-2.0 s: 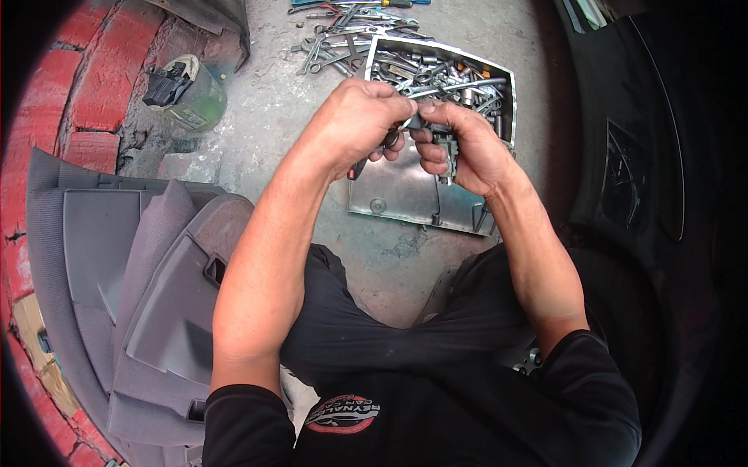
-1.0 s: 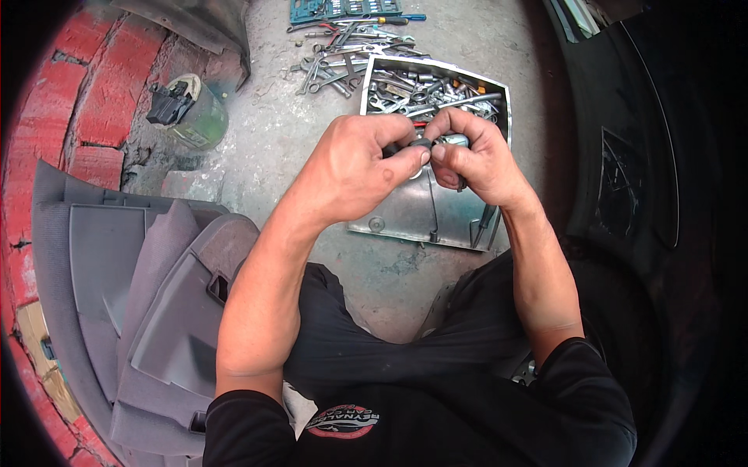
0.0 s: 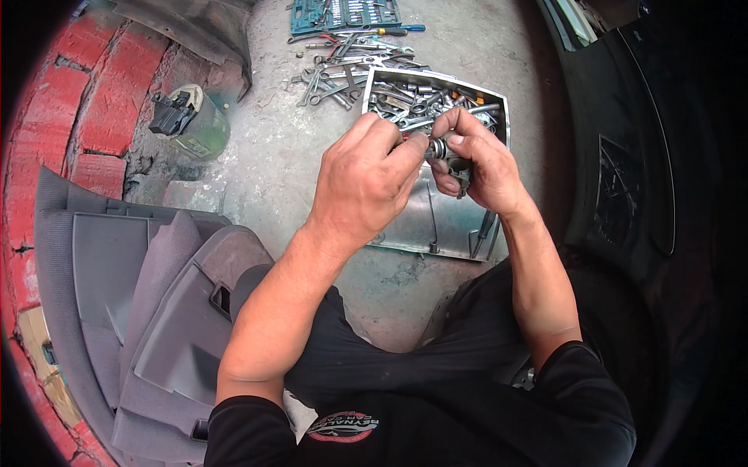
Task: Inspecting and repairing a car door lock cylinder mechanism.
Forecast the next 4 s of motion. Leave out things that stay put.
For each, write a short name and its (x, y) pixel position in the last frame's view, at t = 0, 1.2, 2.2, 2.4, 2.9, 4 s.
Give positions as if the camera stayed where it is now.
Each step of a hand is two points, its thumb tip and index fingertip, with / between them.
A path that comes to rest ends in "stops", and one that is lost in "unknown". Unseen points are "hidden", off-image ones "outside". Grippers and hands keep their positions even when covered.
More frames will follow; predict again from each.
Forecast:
silver lock cylinder: (439, 148) (438, 144) (444, 136) (441, 139) (443, 143) (457, 151)
left hand: (412, 163)/(424, 140) (422, 159)/(416, 144) (431, 155)/(424, 145) (431, 159)/(424, 144) stops
right hand: (450, 144)/(433, 138) (447, 125)/(428, 138) (454, 130)/(440, 127) (449, 133)/(437, 132) (447, 120)/(443, 152) (436, 160)/(425, 136)

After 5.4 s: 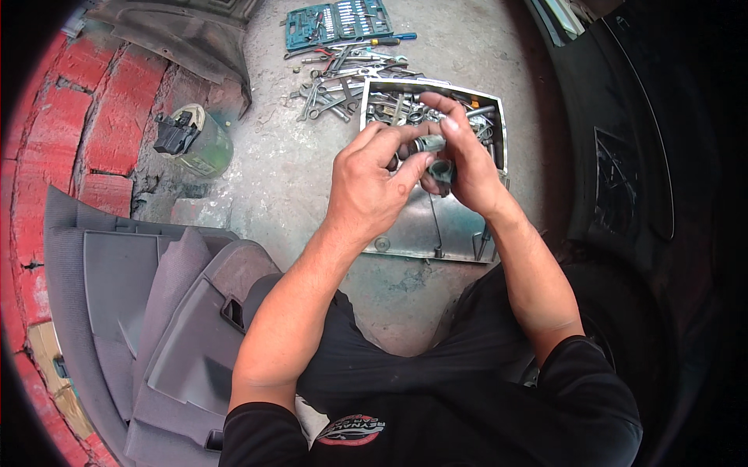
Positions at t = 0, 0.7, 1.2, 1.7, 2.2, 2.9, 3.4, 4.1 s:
black-headed car key with fob: (395, 158) (361, 132) (368, 151) (375, 152) (379, 155) (388, 161) (384, 159) (355, 147)
silver lock cylinder: (428, 144) (395, 115) (408, 134) (405, 138) (407, 143) (417, 147) (419, 148) (425, 144)
gray-green metal lock housing: (441, 175) (439, 130) (436, 137) (428, 138) (425, 143) (431, 145) (434, 146) (437, 142)
left hand: (428, 160)/(421, 132) (395, 132)/(381, 110) (403, 149)/(391, 126) (406, 155)/(397, 126) (406, 162)/(397, 129) (405, 161)/(402, 142) (414, 168)/(401, 146) (354, 157)/(362, 115)
right hand: (449, 124)/(425, 111) (441, 126)/(444, 99) (432, 155)/(429, 97) (433, 155)/(412, 119) (427, 155)/(412, 126) (433, 155)/(416, 130) (430, 164)/(414, 131) (424, 161)/(420, 128)

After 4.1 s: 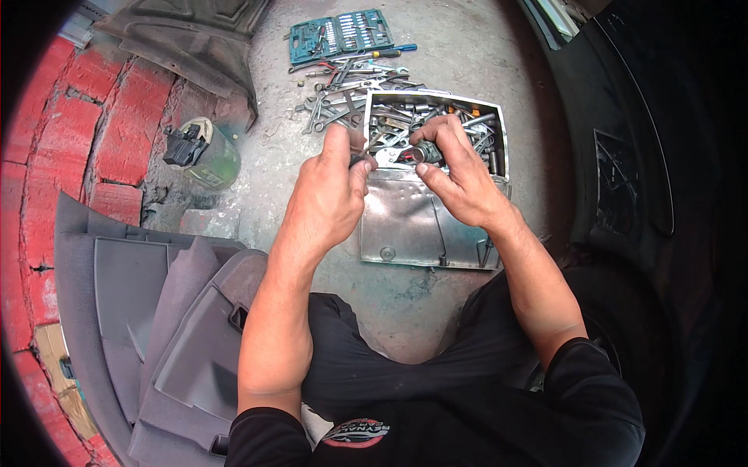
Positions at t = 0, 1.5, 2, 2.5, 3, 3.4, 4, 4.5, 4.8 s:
black-headed car key with fob: (358, 158) (392, 157) (402, 159) (411, 157) (409, 165) (412, 168) (394, 166) stops
silver lock cylinder: (423, 153) (421, 155) (426, 140) (429, 134) (427, 141) (432, 140) (413, 142) (419, 146) (421, 147)
gray-green metal lock housing: (435, 151) (437, 151) (441, 126) (445, 120) (442, 124) (444, 124) (426, 127) (436, 131) (436, 131)
left hand: (357, 167)/(363, 127) (395, 170)/(392, 158) (412, 171)/(405, 160) (418, 176)/(404, 156) (414, 172)/(407, 161) (398, 155)/(411, 163) (401, 167)/(392, 165) (402, 176)/(404, 168) (407, 172)/(399, 176)
right hand: (423, 169)/(418, 138) (427, 176)/(422, 129) (448, 137)/(430, 108) (450, 136)/(437, 105) (441, 142)/(429, 108) (455, 141)/(429, 103) (435, 140)/(416, 112) (435, 144)/(420, 122) (440, 146)/(420, 122)

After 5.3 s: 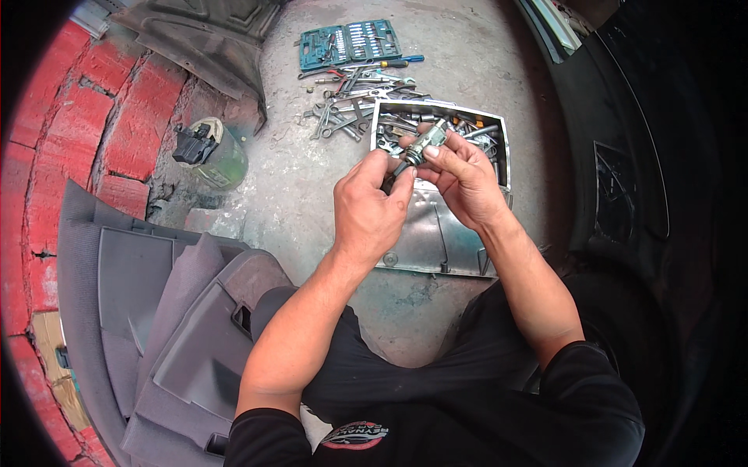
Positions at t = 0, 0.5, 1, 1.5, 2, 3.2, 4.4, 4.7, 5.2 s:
black-headed car key with fob: (400, 170) (421, 165) (414, 171) (422, 165) (421, 167) (372, 150) (392, 172) stops
silver lock cylinder: (420, 149) (437, 146) (437, 150) (438, 147) (435, 148) (436, 139) (421, 151) stops
gray-green metal lock housing: (434, 137) (450, 130) (450, 134) (452, 132) (449, 132) (441, 127) (449, 153) (445, 181) (446, 175)
left hand: (410, 171)/(398, 176) (413, 166)/(427, 179) (426, 180)/(408, 167) (438, 177)/(411, 161) (432, 172)/(413, 170) (385, 144)/(389, 154) (419, 166)/(402, 156) stops
right hand: (433, 146)/(419, 127) (453, 136)/(438, 119) (444, 143)/(434, 127) (449, 136)/(439, 132) (446, 136)/(435, 128) (450, 129)/(448, 113) (459, 135)/(451, 128) (432, 145)/(420, 146) (434, 142)/(419, 141)

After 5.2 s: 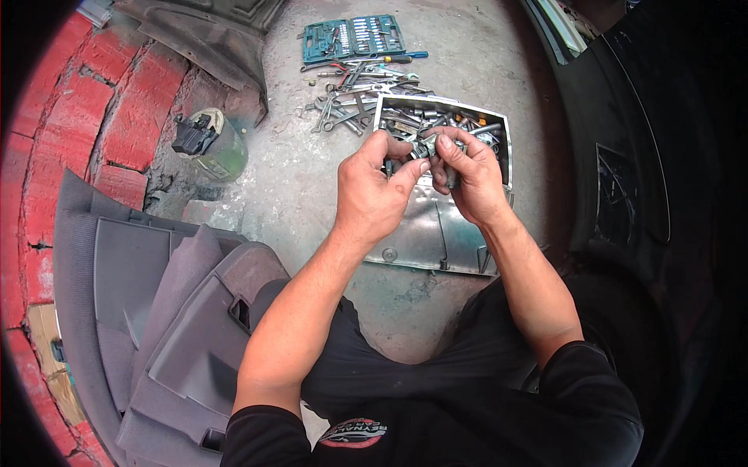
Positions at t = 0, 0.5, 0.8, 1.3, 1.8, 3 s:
left hand: (422, 165)/(406, 155) (421, 163)/(405, 150) (413, 155)/(403, 153) (409, 162)/(410, 160) (405, 162)/(404, 159) (404, 170)/(400, 158)
right hand: (440, 137)/(425, 136) (439, 138)/(424, 136) (436, 140)/(422, 138) (430, 155)/(416, 144) (419, 166)/(411, 149) (418, 175)/(412, 151)

